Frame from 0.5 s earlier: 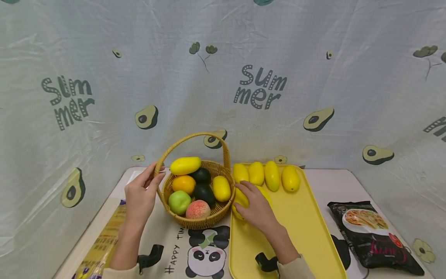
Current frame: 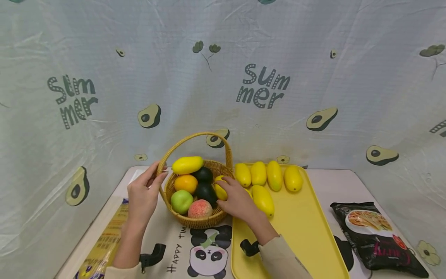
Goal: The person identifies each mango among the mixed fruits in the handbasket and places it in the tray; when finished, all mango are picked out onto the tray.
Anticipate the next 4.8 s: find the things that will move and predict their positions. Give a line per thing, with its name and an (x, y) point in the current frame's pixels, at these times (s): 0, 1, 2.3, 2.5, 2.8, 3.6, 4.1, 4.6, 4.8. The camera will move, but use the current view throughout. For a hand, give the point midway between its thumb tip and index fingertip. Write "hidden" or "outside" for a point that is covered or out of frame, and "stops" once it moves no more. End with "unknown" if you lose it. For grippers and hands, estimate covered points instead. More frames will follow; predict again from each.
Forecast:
yellow mango: (221, 188) (218, 184) (222, 181) (231, 179) (247, 179) (281, 194) (281, 200) stops
right hand: (213, 192) (212, 189) (219, 185) (227, 183) (243, 184) (277, 196) (277, 201) (275, 199) (266, 198)

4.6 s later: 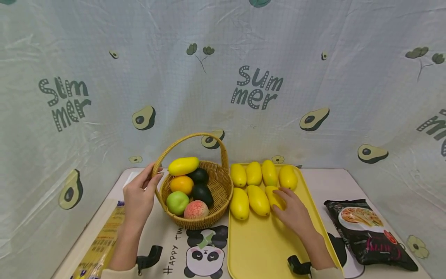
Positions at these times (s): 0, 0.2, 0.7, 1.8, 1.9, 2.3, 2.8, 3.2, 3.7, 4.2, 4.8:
yellow mango: (183, 166) (183, 166) (183, 166) (183, 166) (181, 165) (179, 166) (178, 168) (186, 169) (187, 170) (194, 175) (203, 179)
right hand: (270, 199) (261, 198) (227, 191) (189, 171) (185, 170) (178, 167) (178, 169) (184, 171) (185, 173) (189, 175) (199, 179)

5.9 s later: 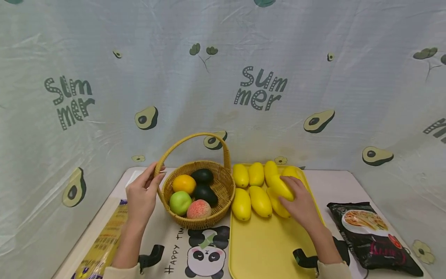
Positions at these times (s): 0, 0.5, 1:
yellow mango: (281, 188) (300, 196) (297, 201)
right hand: (277, 187) (296, 194) (295, 196)

